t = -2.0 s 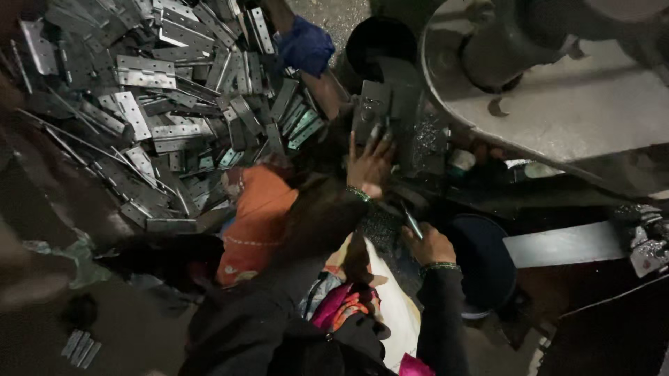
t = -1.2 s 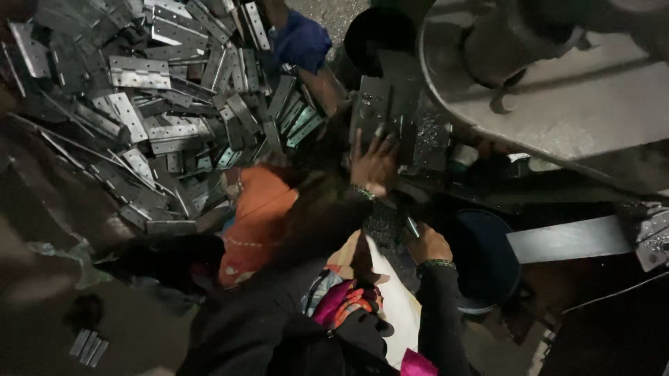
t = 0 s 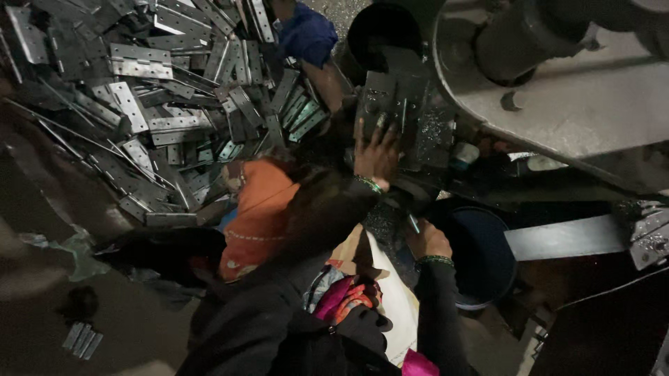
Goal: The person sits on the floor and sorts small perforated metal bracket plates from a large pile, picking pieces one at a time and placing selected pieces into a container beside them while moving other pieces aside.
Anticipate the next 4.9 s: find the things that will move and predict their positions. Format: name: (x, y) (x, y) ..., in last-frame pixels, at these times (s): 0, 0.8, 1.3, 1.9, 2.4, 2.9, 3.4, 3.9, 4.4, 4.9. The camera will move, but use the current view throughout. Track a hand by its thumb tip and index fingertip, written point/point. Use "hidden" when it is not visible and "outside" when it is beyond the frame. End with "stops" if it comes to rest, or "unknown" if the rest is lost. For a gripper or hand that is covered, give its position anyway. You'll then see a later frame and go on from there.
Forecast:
metal machine lever handle: (413, 222) (402, 229) (401, 233) (402, 233) (422, 225) (427, 223) (433, 232) (437, 237) (424, 236) (422, 238)
perforated steel hinge: (383, 104) (384, 105) (386, 107) (392, 105) (388, 105) (395, 88) hidden hidden hidden hidden
perforated steel hinge: hidden hidden hidden hidden hidden hidden hidden (239, 81) (249, 125) (382, 125)
left hand: (401, 155)/(398, 136) (401, 145)/(400, 120) (398, 151)/(400, 130) (407, 132)/(406, 116) (395, 141)/(395, 130) (407, 124)/(403, 110) (277, 114)/(270, 98) (264, 83)/(254, 72) (255, 122)/(250, 112) (410, 196)/(420, 177)
right hand: (408, 230)/(420, 232) (395, 230)/(410, 233) (395, 237)/(405, 237) (393, 237)/(403, 236) (415, 230)/(427, 229) (416, 227)/(431, 223) (419, 231)/(433, 229) (428, 236)/(439, 242) (414, 241)/(427, 241) (415, 240)/(424, 238)

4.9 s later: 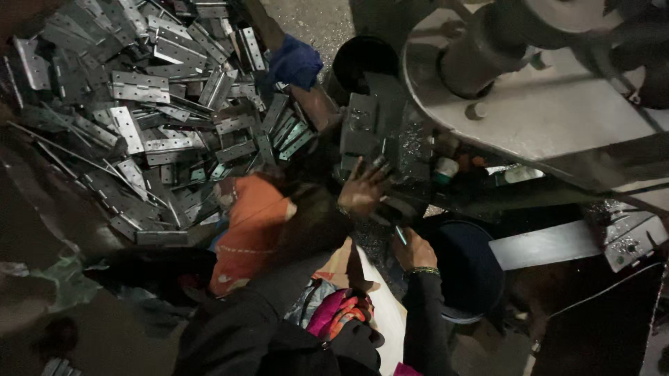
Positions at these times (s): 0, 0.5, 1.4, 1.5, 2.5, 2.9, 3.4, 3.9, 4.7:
metal machine lever handle: (401, 235) (396, 240) (398, 240) (401, 239) (392, 241) (385, 242) (397, 239) (396, 237) (391, 242)
left hand: (388, 193)/(397, 174) (385, 169)/(384, 147) (381, 171)/(380, 150) (384, 170)/(381, 148) (388, 148)/(384, 127) (386, 141)/(384, 119) (382, 187)/(381, 162) (387, 167)/(392, 151) (380, 165)/(382, 147)
right hand: (395, 237)/(403, 235) (389, 244)/(400, 243) (388, 245)/(398, 243) (394, 244)/(403, 240) (383, 244)/(394, 247) (376, 249)/(388, 250) (389, 245)/(397, 241) (389, 243)/(399, 241) (385, 249)/(394, 255)

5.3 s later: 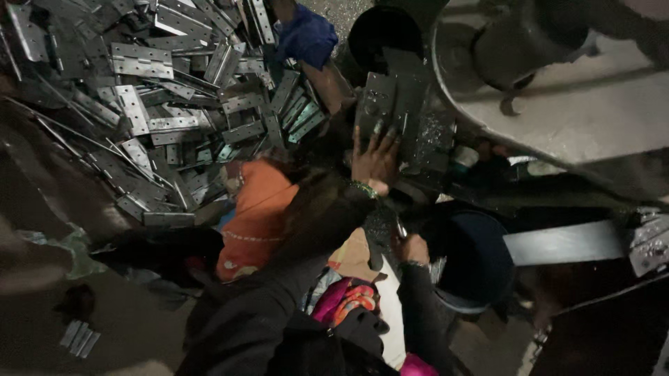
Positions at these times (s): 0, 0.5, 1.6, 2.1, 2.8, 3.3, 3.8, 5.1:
metal machine lever handle: (401, 230) (401, 230) (406, 231) (411, 229) (414, 226) (416, 228) (406, 231) (411, 221)
perforated steel hinge: (377, 104) (378, 104) (385, 104) (386, 104) (394, 81) hidden hidden hidden
perforated steel hinge: hidden hidden hidden hidden hidden hidden (229, 67) (377, 107)
left hand: (395, 160)/(397, 136) (403, 164)/(397, 140) (404, 136)/(399, 121) (408, 131)/(402, 118) (408, 125)/(410, 104) (267, 90)/(262, 79) (253, 83)/(252, 75) (402, 158)/(398, 133)
right hand: (390, 234)/(404, 240) (399, 234)/(412, 238) (400, 235)/(415, 240) (403, 236)/(416, 240) (403, 235)/(416, 239) (407, 234)/(420, 239) (398, 237)/(411, 239) (406, 232)/(417, 226)

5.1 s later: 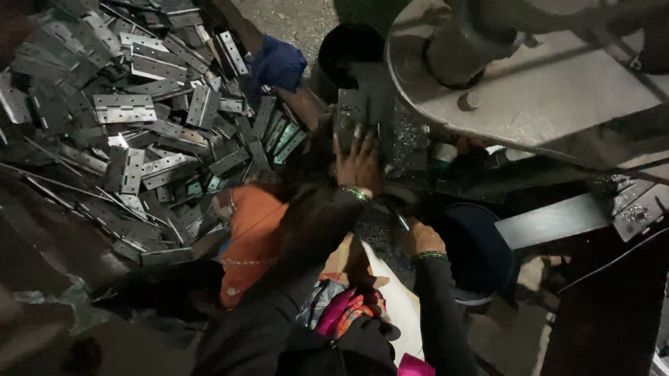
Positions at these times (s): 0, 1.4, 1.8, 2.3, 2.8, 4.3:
metal machine lever handle: (403, 222) (389, 232) (390, 233) (397, 229) (396, 230) (402, 223)
left hand: (384, 164)/(376, 141) (378, 147)/(369, 124) (378, 135)/(373, 115) (374, 133)/(374, 113) (382, 135)/(374, 105) (377, 157)/(370, 146)
right hand: (401, 234)/(410, 226) (375, 242)/(390, 237) (384, 241)/(400, 240) (390, 236)/(403, 236) (390, 237)/(401, 236) (398, 233)/(408, 228)

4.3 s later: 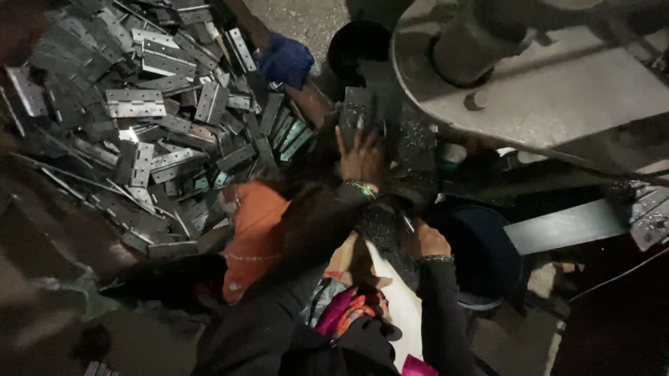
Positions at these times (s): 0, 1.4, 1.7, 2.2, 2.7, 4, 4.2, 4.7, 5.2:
perforated steel hinge: (358, 117) (367, 114) (367, 115) (368, 115) (370, 113) (369, 107) (371, 91) hidden hidden
left hand: (385, 157)/(378, 146) (380, 153)/(381, 135) (386, 151)/(384, 130) (387, 149)/(384, 127) (390, 148)/(385, 125) (388, 140)/(385, 122) (395, 123)/(391, 108) (287, 123)/(293, 108) (226, 99)/(208, 82)
right hand: (405, 235)/(415, 229) (393, 243)/(409, 247) (407, 238)/(421, 238) (400, 239)/(415, 240) (400, 238)/(413, 239) (399, 238)/(410, 239) (409, 234)/(420, 236) (410, 230)/(421, 234) (410, 234)/(422, 240)

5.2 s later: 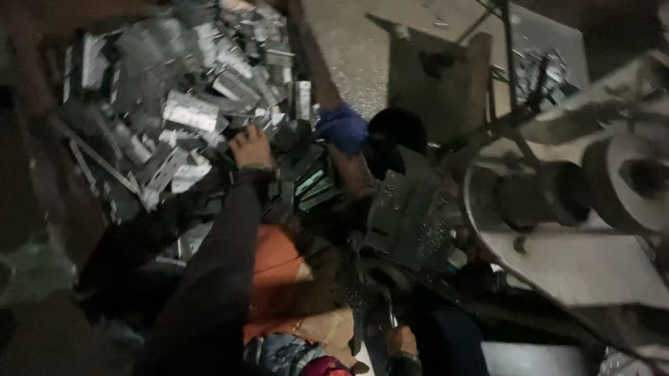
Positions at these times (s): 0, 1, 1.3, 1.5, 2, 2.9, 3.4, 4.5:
metal machine lever handle: (393, 319) (382, 313) (383, 313) (383, 316) (379, 316) (385, 315) (375, 316) (376, 313)
perforated steel hinge: (251, 127) (343, 201) (385, 201) (384, 199) (382, 198) (382, 197) (385, 197) (388, 197)
left hand: (265, 136)/(255, 116) (333, 203)/(337, 188) (394, 272)/(402, 250) (382, 257)/(390, 228) (394, 254)/(400, 229) (388, 253)/(394, 231) (391, 258)/(400, 232) (398, 240)/(401, 217)
right hand: (385, 321)/(395, 330) (374, 317)/(387, 312) (374, 320)/(387, 317) (375, 324)/(386, 316) (372, 322)/(384, 324) (375, 321)/(388, 321) (363, 319)/(374, 323) (366, 317)/(376, 322)

